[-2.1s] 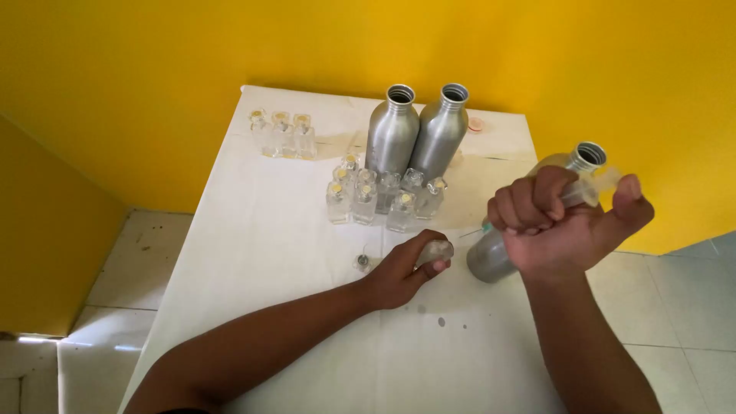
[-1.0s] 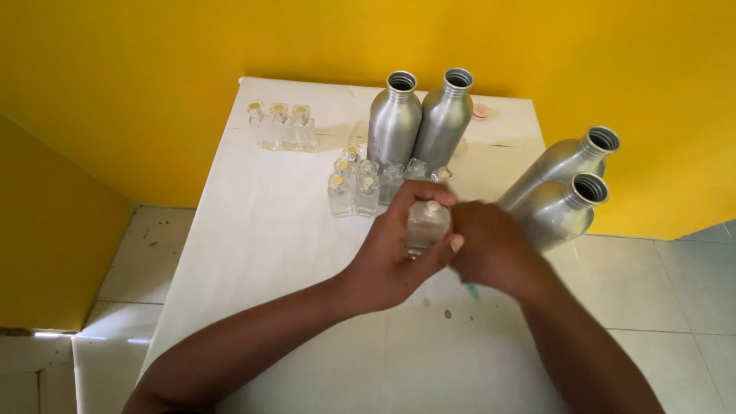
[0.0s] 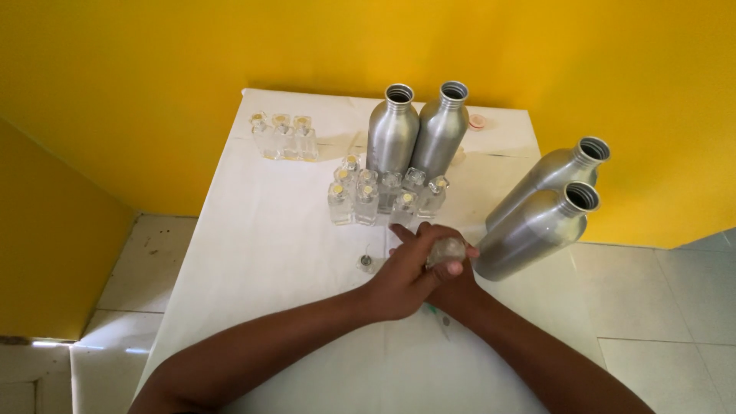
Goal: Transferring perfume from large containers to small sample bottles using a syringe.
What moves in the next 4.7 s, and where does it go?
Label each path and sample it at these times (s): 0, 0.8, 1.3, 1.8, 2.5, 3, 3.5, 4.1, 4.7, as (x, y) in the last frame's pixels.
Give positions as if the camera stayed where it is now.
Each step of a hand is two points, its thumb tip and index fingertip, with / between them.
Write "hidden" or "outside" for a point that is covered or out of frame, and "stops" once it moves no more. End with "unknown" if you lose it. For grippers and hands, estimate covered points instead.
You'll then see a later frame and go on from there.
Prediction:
small clear glass bottle: (445, 254) (436, 252) (436, 252) (444, 259) (427, 250) (429, 247) (439, 251) (436, 252) (436, 239)
left hand: (465, 266)/(468, 241) (455, 266)/(454, 234) (456, 266)/(452, 238) (463, 275)/(465, 246) (439, 258)/(444, 230) (445, 264)/(436, 225) (445, 266)/(445, 227) (445, 267)/(435, 233) (442, 255)/(434, 220)
right hand: (401, 248)/(402, 232) (407, 255)/(417, 246) (418, 266)/(417, 234) (419, 251)/(413, 224) (414, 254)/(422, 237) (432, 271)/(420, 244) (429, 271)/(430, 247) (415, 246)/(427, 249) (421, 247)/(428, 244)

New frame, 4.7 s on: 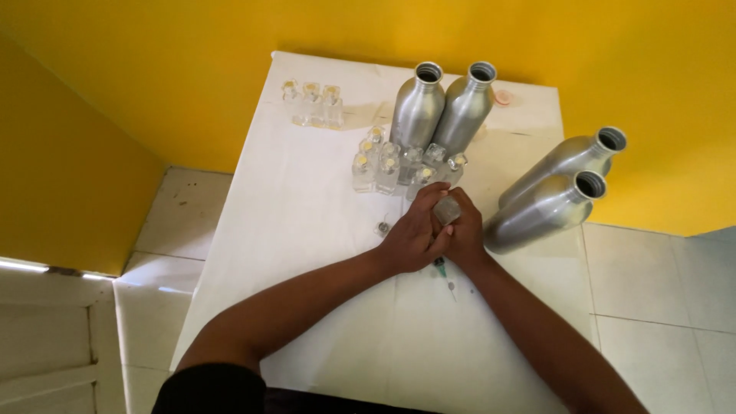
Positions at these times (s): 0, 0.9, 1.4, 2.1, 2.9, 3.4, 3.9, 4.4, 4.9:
small clear glass bottle: (446, 210) (443, 207) (439, 208) (449, 206) (451, 208) (455, 209) (465, 205) (476, 219) (480, 238)
spray pump cap with dip tube: (383, 228) (383, 228) (383, 228) (383, 228) (383, 228) (386, 230) (401, 218) (427, 190) (434, 211)
left hand: (450, 226)/(446, 193) (445, 219)/(444, 188) (450, 220)/(443, 190) (445, 212)/(439, 200) (362, 244)/(365, 207) (381, 230)/(377, 226) (385, 223)/(391, 213) (431, 236)/(417, 210) (435, 244)/(439, 220)
right hand: (432, 217)/(438, 215) (426, 208)/(437, 210) (444, 216)/(432, 200) (439, 208)/(443, 199) (436, 210)/(440, 212) (459, 207)/(451, 202) (477, 196)/(444, 207) (498, 215)/(463, 224) (507, 239)/(471, 251)

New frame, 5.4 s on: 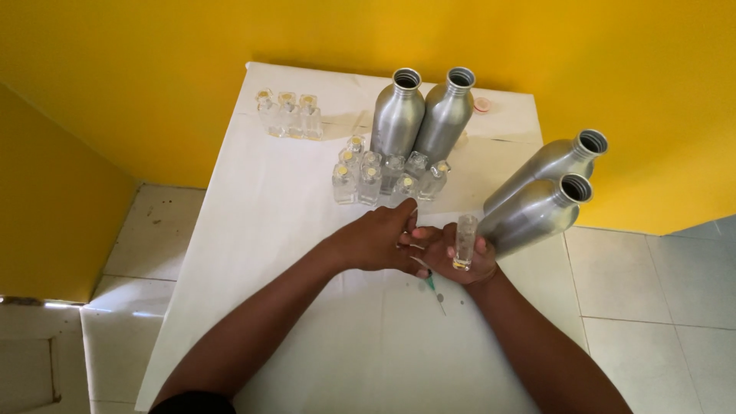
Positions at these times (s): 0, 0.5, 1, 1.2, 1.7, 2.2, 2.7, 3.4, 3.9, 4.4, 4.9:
small clear glass bottle: (465, 241) (456, 237) (443, 223) (432, 219) (430, 221) (426, 226) (424, 232) (424, 226) (420, 234) stops
spray pump cap with dip tube: (409, 221) (395, 200) (384, 200) (385, 203) (386, 213) (386, 211) (410, 223) (417, 218) (406, 228) hidden hidden
left hand: (421, 274)/(410, 234) (385, 236)/(386, 214) (374, 213)/(379, 199) (363, 228)/(372, 214) (382, 221)/(394, 206) (383, 221)/(393, 191) (410, 237)/(417, 217) (411, 231)/(417, 205) (409, 238)/(402, 219) (410, 238)/(424, 218) (408, 235)/(430, 210)
right hand: (487, 240)/(454, 256) (473, 228)/(444, 247) (455, 230)/(434, 210) (427, 225)/(417, 210) (416, 229)/(416, 214) (408, 229)/(411, 212) (404, 235)/(411, 219) (408, 230)/(412, 219) (401, 236)/(405, 216) (402, 237)/(404, 223) (401, 235)/(409, 215)

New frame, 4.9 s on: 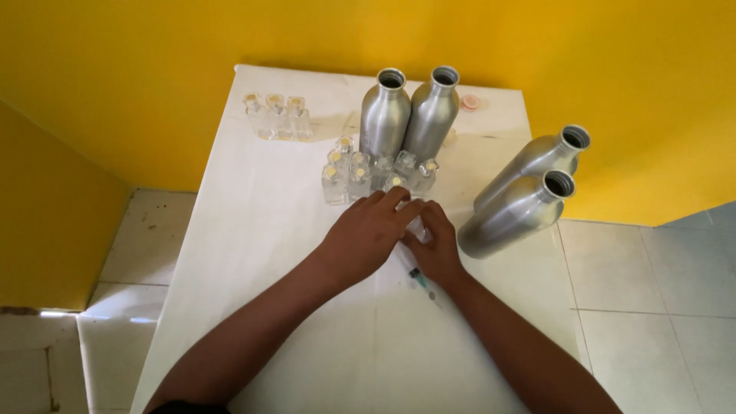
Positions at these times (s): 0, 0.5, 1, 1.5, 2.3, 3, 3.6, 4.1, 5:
small clear glass bottle: (416, 228) (414, 224) (410, 222) (409, 218) (418, 220) (422, 191) (406, 183) stops
spray pump cap with dip tube: hidden hidden (389, 205) (397, 207) (413, 192) (423, 182) (410, 169) stops
left hand: (399, 230)/(420, 205) (413, 232)/(413, 192) (405, 232)/(386, 207) (395, 236)/(385, 216) (403, 226)/(427, 205) (412, 229)/(421, 199) (400, 223)/(411, 206) (397, 221)/(405, 212) (396, 223)/(399, 208)
right hand: (393, 230)/(400, 211) (398, 226)/(401, 217) (396, 231)/(397, 213) (395, 231)/(396, 212) (401, 226)/(404, 217) (414, 209)/(421, 189) (415, 209)/(431, 191) (414, 213)/(425, 206) (415, 217)/(416, 208)

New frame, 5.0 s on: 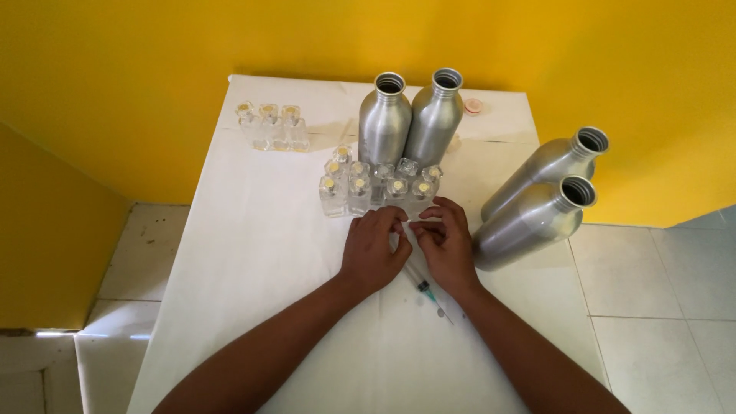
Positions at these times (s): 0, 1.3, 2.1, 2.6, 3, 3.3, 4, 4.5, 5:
small clear glass bottle: (294, 131) (294, 131) (294, 131) (294, 131) (294, 131) (294, 131) (294, 131) (294, 131) (311, 133)
left hand: (401, 237)/(404, 221) (379, 204)/(386, 190) (333, 206)/(314, 184) (329, 170)/(312, 146) (312, 153)/(335, 161) (303, 153)/(332, 163) (301, 155)/(329, 169) (291, 149)/(295, 142) (295, 120)/(300, 120)
right hand: (420, 230)/(421, 220) (416, 236)/(419, 230) (412, 241)/(409, 239) (416, 237)/(411, 229) (425, 234)/(432, 206) (428, 235)/(443, 200) (421, 235)/(419, 215) (419, 234)/(458, 181) (414, 235)/(450, 187)

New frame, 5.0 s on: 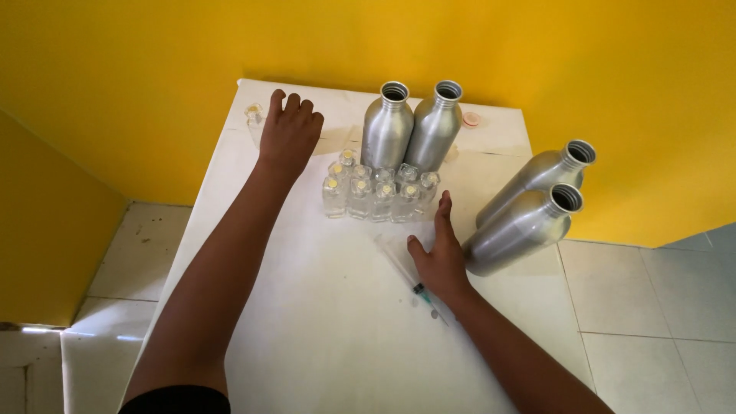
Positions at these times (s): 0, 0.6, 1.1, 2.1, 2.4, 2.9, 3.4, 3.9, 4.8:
small clear glass bottle: (318, 134) (337, 138) (372, 183) (425, 252) (421, 240) (433, 239) (419, 243) stops
left hand: (301, 125)/(306, 126) (324, 145)/(329, 119) (397, 242)/(417, 236) (413, 260)/(405, 233) (375, 246)/(371, 246) (352, 245)/(355, 252) (360, 240)/(368, 245) (364, 246)/(378, 239) (356, 227)/(356, 240)
right hand: (411, 239)/(448, 194) (427, 239)/(434, 207) (404, 258)/(400, 239) (398, 249)/(404, 226) (406, 243)/(413, 216) (449, 221)/(426, 220) (403, 245)/(408, 232) (403, 240)/(409, 219) (404, 241)/(408, 222)

